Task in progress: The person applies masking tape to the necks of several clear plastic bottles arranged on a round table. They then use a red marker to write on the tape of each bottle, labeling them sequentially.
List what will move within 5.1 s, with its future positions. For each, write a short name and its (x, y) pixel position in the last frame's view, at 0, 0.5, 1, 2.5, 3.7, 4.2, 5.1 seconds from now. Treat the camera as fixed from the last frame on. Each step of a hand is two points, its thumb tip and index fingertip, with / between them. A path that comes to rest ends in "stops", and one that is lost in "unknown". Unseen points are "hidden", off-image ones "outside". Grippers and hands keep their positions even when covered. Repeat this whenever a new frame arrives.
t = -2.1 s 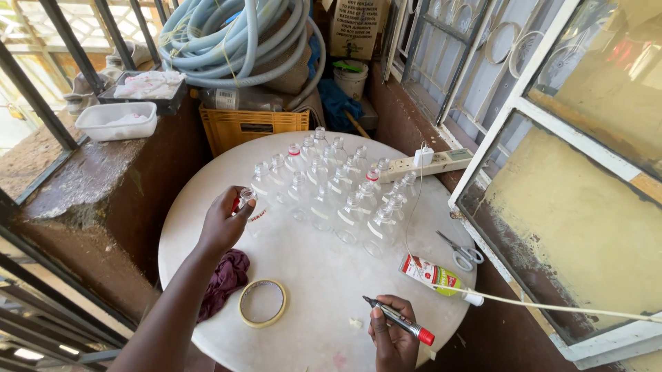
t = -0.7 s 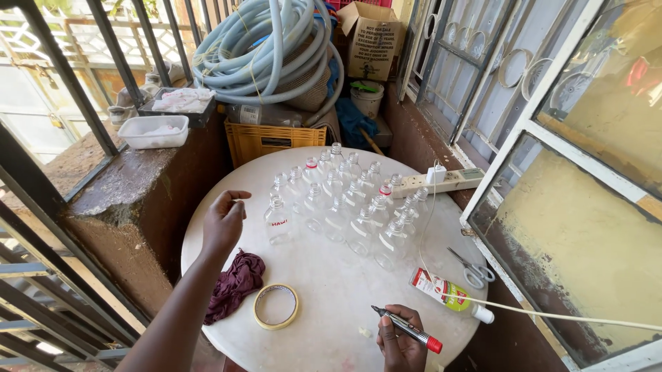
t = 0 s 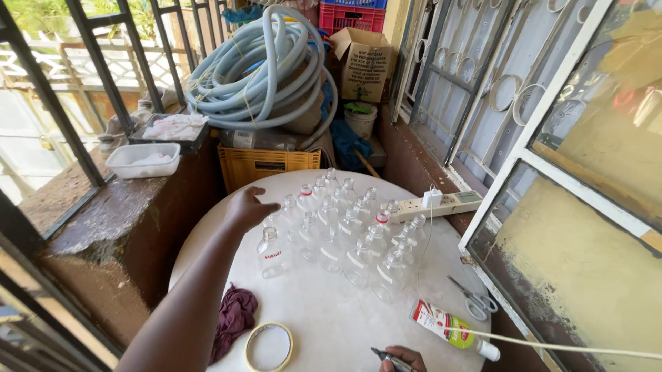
red marker: (394, 361) (404, 365) (417, 371) outside stops
clear plastic bottle with tape label: (267, 215) (258, 205) (295, 310) (349, 361) stops
small red cap: hidden hidden (254, 296) (323, 338) stops
left hand: (280, 206)/(264, 193) (265, 196)/(250, 195) (287, 272)/(268, 298) (342, 318)/(325, 341) stops

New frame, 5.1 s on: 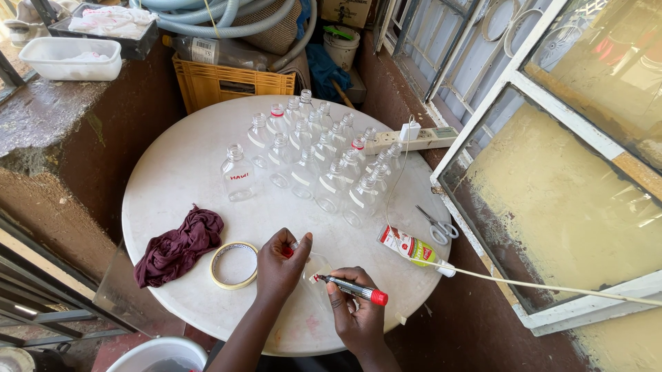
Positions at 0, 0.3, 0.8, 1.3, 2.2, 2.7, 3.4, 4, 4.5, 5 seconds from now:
right hand: (332, 285)/(331, 277) (341, 279)/(343, 270) (334, 284)/(335, 276) (334, 284)/(334, 278) (337, 283)/(337, 277) (340, 281)/(341, 274) stops

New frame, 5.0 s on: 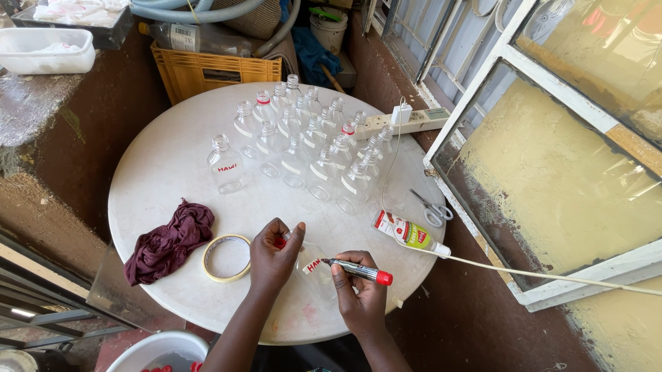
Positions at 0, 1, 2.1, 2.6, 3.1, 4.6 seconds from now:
red marker: (358, 270) (367, 272) (333, 234) (299, 202) (200, 143) (335, 226)
clear plastic bottle with tape label: (227, 164) (227, 164) (227, 164) (218, 159) (140, 138) (144, 137)
clear plastic bottle with tape label: (312, 266) (315, 268) (313, 227) (278, 195) (182, 140) (174, 142)
small red cap: (280, 243) (281, 243) (224, 197) hidden hidden hidden
left hand: (302, 225)/(286, 246) (303, 225)/(286, 245) (271, 191)/(241, 179) (220, 141)/(213, 138) (142, 121)/(122, 125) (269, 137)/(259, 117)
right hand: (334, 268)/(336, 260) (346, 264)/(348, 251) (298, 246)/(323, 209) (266, 216)/(286, 176) (173, 159)/(190, 125) (312, 222)/(313, 206)

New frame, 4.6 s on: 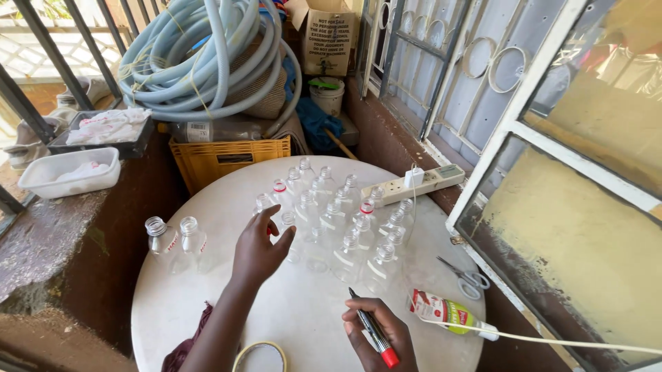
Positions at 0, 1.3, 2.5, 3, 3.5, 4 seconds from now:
red marker: (373, 329) (368, 333) (368, 361) stops
clear plastic bottle with tape label: (292, 238) (326, 325) (323, 339) stops
left hand: (291, 230)/(279, 210) (297, 306)/(335, 307) (300, 315)/(326, 321) (295, 316)/(323, 320) stops
right hand: (348, 326)/(346, 307) (345, 332)/(347, 305) (345, 356)/(343, 342) stops

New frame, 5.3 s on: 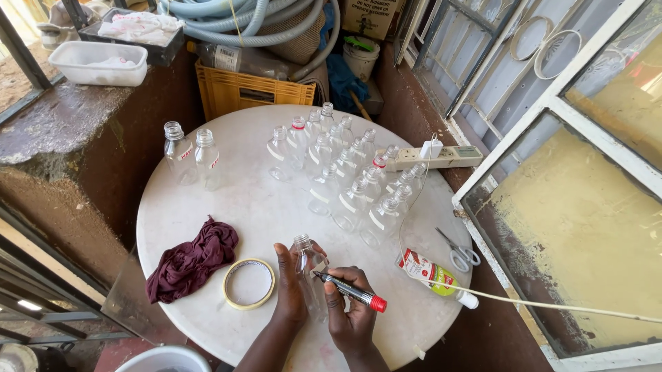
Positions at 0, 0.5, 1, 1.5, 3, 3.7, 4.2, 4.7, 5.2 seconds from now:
left hand: (277, 244)/(321, 253) (289, 238)/(321, 255) stops

